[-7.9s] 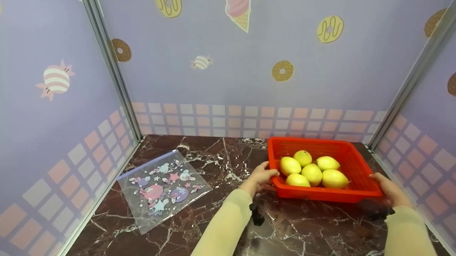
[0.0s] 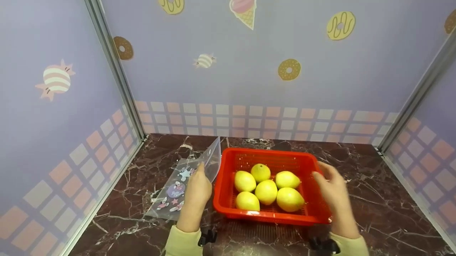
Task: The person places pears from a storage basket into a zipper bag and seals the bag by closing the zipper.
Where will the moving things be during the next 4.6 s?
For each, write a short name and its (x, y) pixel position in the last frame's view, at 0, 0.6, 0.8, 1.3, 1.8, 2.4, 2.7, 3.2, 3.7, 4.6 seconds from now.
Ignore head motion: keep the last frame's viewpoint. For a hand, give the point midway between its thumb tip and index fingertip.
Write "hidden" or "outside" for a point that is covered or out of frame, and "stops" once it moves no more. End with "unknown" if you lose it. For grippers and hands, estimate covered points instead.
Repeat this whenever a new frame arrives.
clear zipper bag with cartoon print: (187, 181) (196, 183) (197, 184) (203, 180) (203, 178) (196, 184) (199, 185) (203, 182) (208, 182) (209, 181)
left hand: (201, 166) (217, 168) (216, 171) (190, 162) (193, 165) (172, 159) (178, 160) (203, 162) (208, 164) (208, 163)
right hand: (310, 165) (218, 173) (215, 179) (222, 182) (222, 180) (224, 185) (223, 184) (223, 174) (239, 173) (280, 186)

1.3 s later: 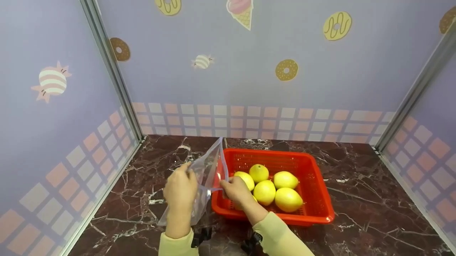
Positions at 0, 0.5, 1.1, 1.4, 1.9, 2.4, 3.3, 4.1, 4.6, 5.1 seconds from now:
left hand: (188, 163) (191, 166) (170, 160) (176, 161) (201, 163) (206, 165) stops
right hand: (220, 183) (220, 181) (222, 186) (222, 185) (221, 175) (237, 174) (278, 186) (279, 197) (280, 197) (276, 189)

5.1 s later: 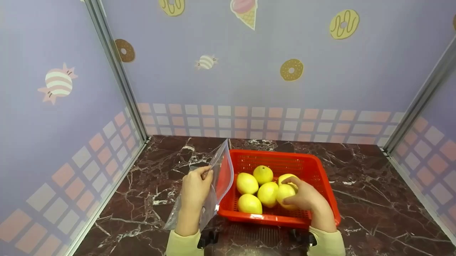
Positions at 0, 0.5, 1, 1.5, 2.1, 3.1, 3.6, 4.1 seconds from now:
yellow pear: (288, 196) (278, 187) (260, 183) (236, 170) (221, 174) (208, 198) (206, 202) (206, 203)
right hand: (280, 191) (271, 181) (254, 176) (231, 164) (214, 169) (208, 176) (213, 176) (219, 175)

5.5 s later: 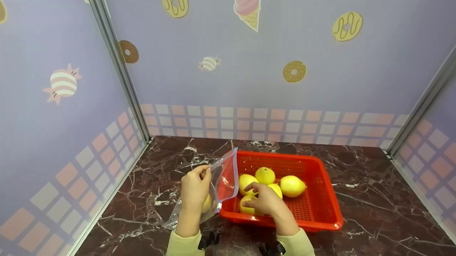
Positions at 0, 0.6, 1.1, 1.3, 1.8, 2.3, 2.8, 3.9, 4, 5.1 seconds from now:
yellow pear: (249, 206) (248, 205) (248, 205) (248, 204) (248, 203) (249, 199) (251, 193) (245, 182) (244, 181) (216, 180)
right hand: (241, 195) (240, 202) (242, 201) (242, 201) (242, 199) (243, 196) (245, 189) (238, 176) (237, 176) (208, 176)

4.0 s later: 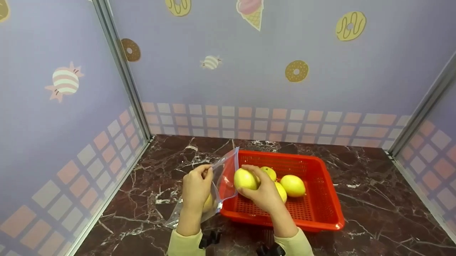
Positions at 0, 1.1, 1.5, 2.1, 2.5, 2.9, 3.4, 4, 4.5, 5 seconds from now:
yellow pear: (246, 180) (218, 179) (217, 177) (209, 184) stops
right hand: (238, 175) (209, 175) (212, 174) (214, 173) (217, 173) (225, 170) (235, 172) (249, 176) (262, 171) (274, 156)

